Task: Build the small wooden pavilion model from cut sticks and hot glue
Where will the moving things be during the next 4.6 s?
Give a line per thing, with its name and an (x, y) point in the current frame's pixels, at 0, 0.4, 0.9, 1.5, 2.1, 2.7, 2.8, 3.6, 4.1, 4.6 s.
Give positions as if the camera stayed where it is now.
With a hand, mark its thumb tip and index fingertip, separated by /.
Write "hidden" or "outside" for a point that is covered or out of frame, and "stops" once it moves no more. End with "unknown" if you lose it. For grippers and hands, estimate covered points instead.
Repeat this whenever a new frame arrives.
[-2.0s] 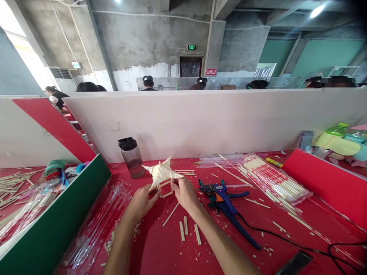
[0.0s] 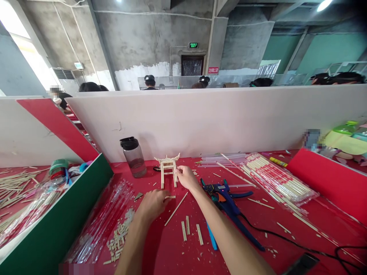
short wooden stick piece: (170, 197) (172, 193) (166, 179) (167, 173) (166, 175) (161, 167) (162, 168) (155, 169) (160, 173) (165, 175)
left hand: (168, 198)/(171, 200) (168, 193)/(170, 194) (165, 177)/(164, 181) (161, 174)/(162, 177) (163, 175)/(163, 178) (162, 168)/(161, 174) (163, 169)/(162, 175) (157, 167)/(155, 172) (164, 170)/(161, 176) (167, 170)/(165, 176)
right hand: (176, 169)/(174, 173) (182, 167)/(177, 162) (181, 173)/(176, 171) (181, 183)/(170, 175) (171, 179)/(169, 171) (179, 200)/(176, 205) (176, 197)/(171, 196) (173, 197)/(172, 206) (173, 172)/(177, 185) (164, 183)/(165, 187)

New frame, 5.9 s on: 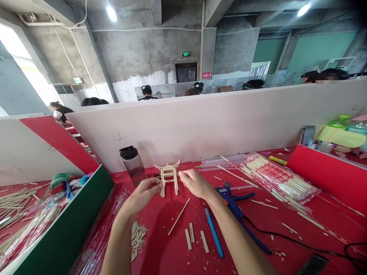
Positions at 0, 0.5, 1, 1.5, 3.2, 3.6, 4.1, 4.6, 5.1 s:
short wooden stick piece: (161, 189) (158, 188) (154, 189) (145, 180) (151, 183) (151, 183) (151, 183) (151, 183) (151, 179)
left hand: (166, 184)/(165, 188) (162, 185)/(158, 190) (158, 185)/(153, 191) (148, 176)/(146, 183) (154, 184)/(152, 183) (155, 184)/(152, 183) (155, 184)/(152, 183) (154, 183)/(152, 183) (154, 180)/(152, 181)
right hand: (179, 172)/(185, 186) (176, 179)/(184, 184) (174, 180)/(176, 190) (148, 217)/(151, 226) (142, 225)/(140, 227) (140, 224)/(140, 223) (144, 224)/(145, 231) (140, 235)/(135, 236) (135, 233)/(146, 235)

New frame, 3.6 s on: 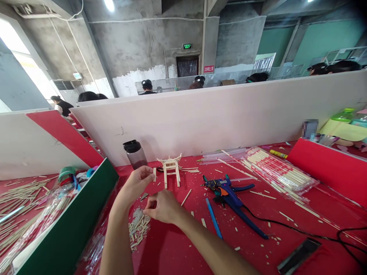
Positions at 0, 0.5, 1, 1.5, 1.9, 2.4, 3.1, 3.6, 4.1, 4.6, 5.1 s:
short wooden stick piece: (154, 174) (154, 174) (154, 174) (154, 170) (162, 174) (170, 180) (183, 183) (189, 182) (190, 181) (189, 181) (188, 178)
blue hot glue gun: (227, 190) (227, 190) (227, 190) (227, 190) (227, 190) (229, 183) (226, 184) stops
left hand: (158, 175)/(156, 174) (159, 174)/(155, 174) (158, 174)/(156, 174) (157, 171)/(155, 172) (162, 177)/(160, 181) (171, 179)/(168, 184) (182, 183)/(183, 184) (188, 182)/(190, 185) (188, 181)/(190, 185) (187, 181)/(189, 184) (188, 179)/(188, 183)
right hand: (145, 212)/(145, 211) (148, 212)/(149, 218) (145, 221)/(140, 223) (140, 219)/(150, 221) (193, 182)/(197, 189) (228, 183)/(233, 192) (220, 186)/(216, 197) (221, 186)/(221, 199) (222, 186)/(223, 200) (222, 186)/(224, 199) (221, 186)/(218, 197)

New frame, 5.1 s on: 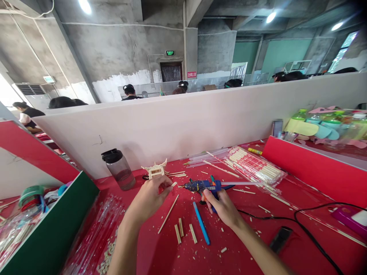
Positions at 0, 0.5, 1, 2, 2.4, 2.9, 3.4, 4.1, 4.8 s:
short wooden stick piece: (173, 186) (171, 180) (176, 176) (176, 176) (177, 175) (171, 176) (149, 176) (156, 183) (161, 188)
blue hot glue gun: (207, 188) (211, 188) (213, 189) (212, 189) (208, 188) (205, 193) (212, 185) (213, 189) (216, 191)
left hand: (172, 187)/(172, 190) (174, 178)/(170, 183) (176, 174)/(175, 178) (177, 173)/(175, 178) (178, 174)/(176, 178) (173, 174)/(170, 178) (151, 177)/(149, 179) (154, 185)/(156, 186) (156, 189)/(160, 191)
right hand: (205, 189)/(204, 201) (206, 191)/(203, 198) (208, 190)/(205, 198) (206, 191)/(203, 199) (205, 190)/(206, 201) (205, 194)/(206, 203) (210, 196)/(213, 196) (212, 189)/(214, 187) (166, 179)/(163, 178)

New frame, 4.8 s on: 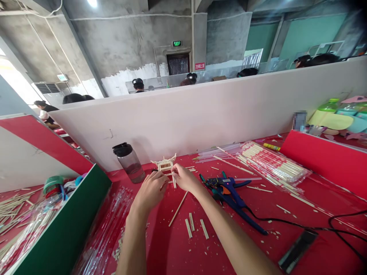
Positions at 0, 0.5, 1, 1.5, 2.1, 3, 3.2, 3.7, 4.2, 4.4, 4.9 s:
left hand: (165, 183)/(169, 185) (167, 183)/(170, 184) (167, 183)/(170, 185) (168, 184)/(170, 185) (165, 186)/(169, 182) (166, 184)/(167, 184) (166, 184)/(167, 184) (167, 185)/(168, 183) (154, 179)/(160, 174) (153, 180)/(160, 174) (160, 187)/(169, 179)
right hand: (175, 174)/(172, 173) (173, 174)/(172, 172) (173, 173)/(171, 172) (173, 174)/(171, 172) (173, 173)/(171, 172) (173, 173)/(172, 172) (173, 173)/(171, 172) (173, 173)/(171, 172) (173, 172)/(171, 171) (171, 171)/(168, 171) (163, 177)/(161, 178)

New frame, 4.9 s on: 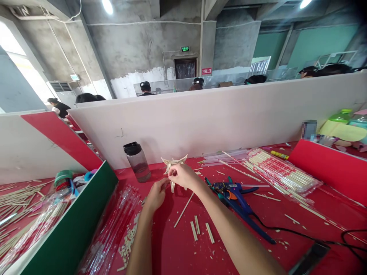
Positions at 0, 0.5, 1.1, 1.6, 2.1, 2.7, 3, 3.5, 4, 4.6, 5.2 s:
left hand: (167, 187)/(175, 180) (165, 191)/(172, 183) (170, 192)/(170, 191) (169, 190)/(170, 191) (169, 190)/(170, 191) (169, 190)/(170, 191) (163, 186)/(164, 185) (164, 178)/(163, 175) (162, 179)/(160, 177) (188, 226)/(193, 212) (195, 235)/(196, 218)
right hand: (171, 177)/(169, 178) (169, 179)/(167, 181) (178, 185)/(175, 183) (176, 192)/(174, 192) (173, 190)/(172, 192) (173, 190)/(172, 192) (179, 189)/(176, 191) (196, 178)/(192, 178) (206, 206)/(208, 213) (228, 203)/(215, 201) (226, 204)/(216, 206)

